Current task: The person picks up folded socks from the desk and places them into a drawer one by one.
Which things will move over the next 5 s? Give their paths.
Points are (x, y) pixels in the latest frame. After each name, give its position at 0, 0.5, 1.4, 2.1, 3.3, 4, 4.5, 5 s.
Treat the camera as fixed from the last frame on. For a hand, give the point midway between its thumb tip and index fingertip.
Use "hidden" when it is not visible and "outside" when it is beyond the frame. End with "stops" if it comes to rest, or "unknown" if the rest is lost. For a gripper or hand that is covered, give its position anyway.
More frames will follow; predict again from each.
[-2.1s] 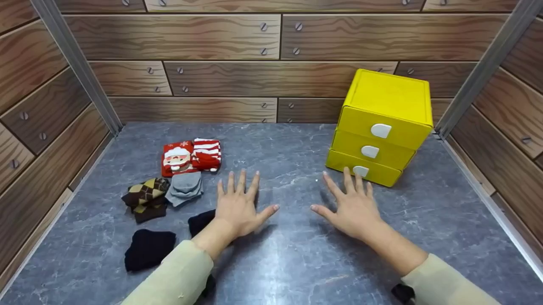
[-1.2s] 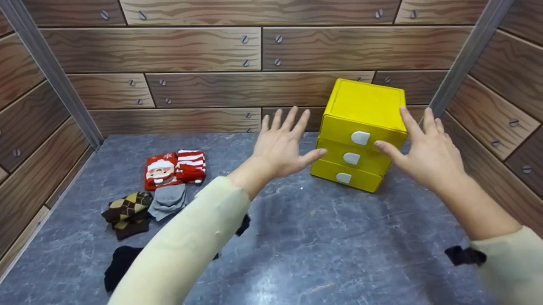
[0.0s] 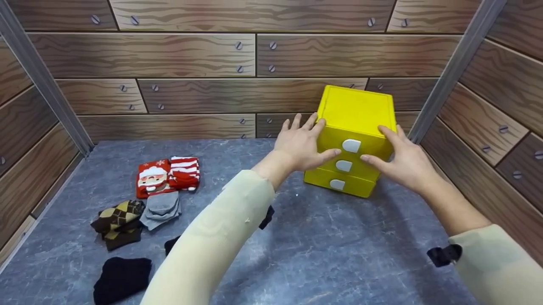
yellow three-drawer cabinet: (339, 140) (327, 140) (279, 140) stops
yellow drawer with white handle: (341, 146) (330, 147) (281, 148) (282, 147) (282, 147) (282, 147) (283, 147) (287, 154)
yellow drawer with white handle: (333, 166) (323, 168) (276, 169) stops

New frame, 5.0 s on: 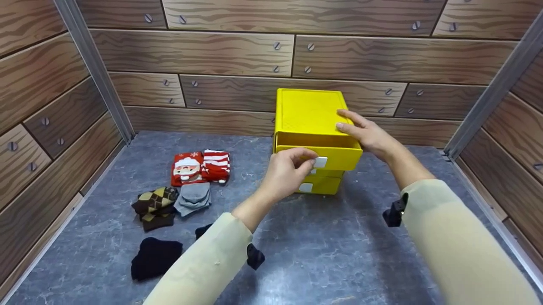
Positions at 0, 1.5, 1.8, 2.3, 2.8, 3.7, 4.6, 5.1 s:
yellow drawer with white handle: (318, 155) (320, 171) stops
left hand: (324, 164) (327, 193) (328, 197) (320, 201) (253, 191) (175, 236) (168, 248) (172, 247)

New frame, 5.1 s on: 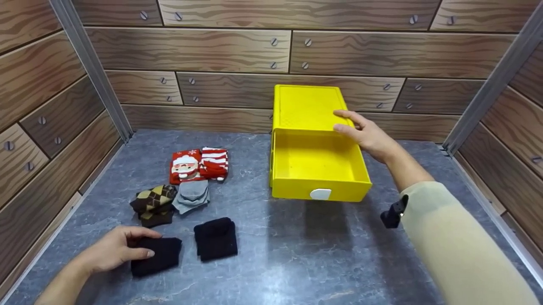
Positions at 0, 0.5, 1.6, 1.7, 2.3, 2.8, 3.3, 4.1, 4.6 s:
folded black sock: (157, 256) (161, 234) (246, 158) (257, 155) (306, 146) (329, 163) (338, 172) (333, 172) (333, 172)
left hand: (170, 244) (172, 225) (250, 155) (261, 152) (311, 142) (337, 158) (343, 174) (336, 162) (292, 152)

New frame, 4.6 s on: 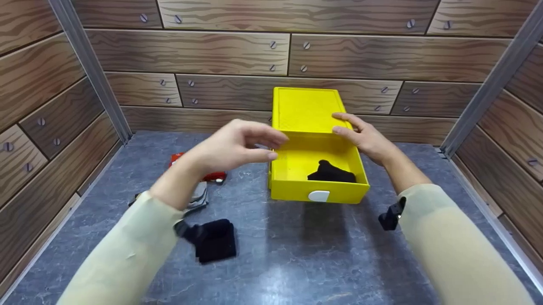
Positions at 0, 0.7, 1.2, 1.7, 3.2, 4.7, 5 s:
folded black sock: (216, 241) (216, 241) (216, 241) (216, 241) (220, 234) (305, 147) (302, 153)
left hand: (290, 154) (228, 196) (217, 224) (219, 235) (222, 232) (304, 150) (303, 155)

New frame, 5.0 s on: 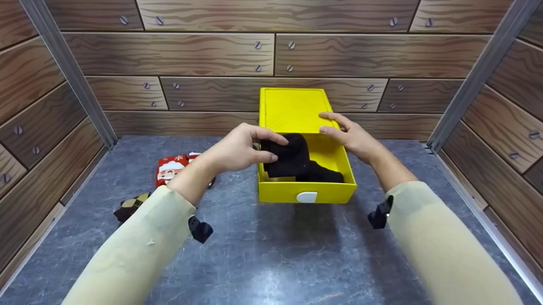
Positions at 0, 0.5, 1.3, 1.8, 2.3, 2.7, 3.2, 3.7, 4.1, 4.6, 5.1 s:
yellow drawer with white handle: (306, 174) (306, 174) (306, 174) (306, 174) (306, 174) (306, 174) (306, 174) (306, 174) (306, 173) (305, 169) (303, 161)
folded black sock: (286, 155) (283, 162) (283, 168) stops
left hand: (290, 156) (287, 162) (288, 172) (288, 174) (291, 163) (298, 173) (305, 206) (312, 204) (313, 199) (312, 191) (310, 177)

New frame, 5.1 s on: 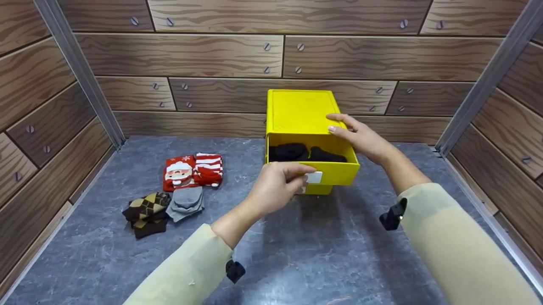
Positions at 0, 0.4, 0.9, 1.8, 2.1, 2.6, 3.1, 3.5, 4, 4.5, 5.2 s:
yellow drawer with white handle: (311, 164) (311, 157) (308, 148) stops
yellow drawer with white handle: hidden (306, 168) (306, 168) (306, 168) (306, 168) (306, 168) (307, 165) (308, 166) (309, 172) (312, 181) (314, 191)
left hand: (319, 179) (318, 168) (314, 152) (309, 148) (298, 157) (304, 170) (311, 172) (311, 171) (312, 180) (314, 199) (316, 217)
right hand: (335, 128) (337, 131) (335, 139) stops

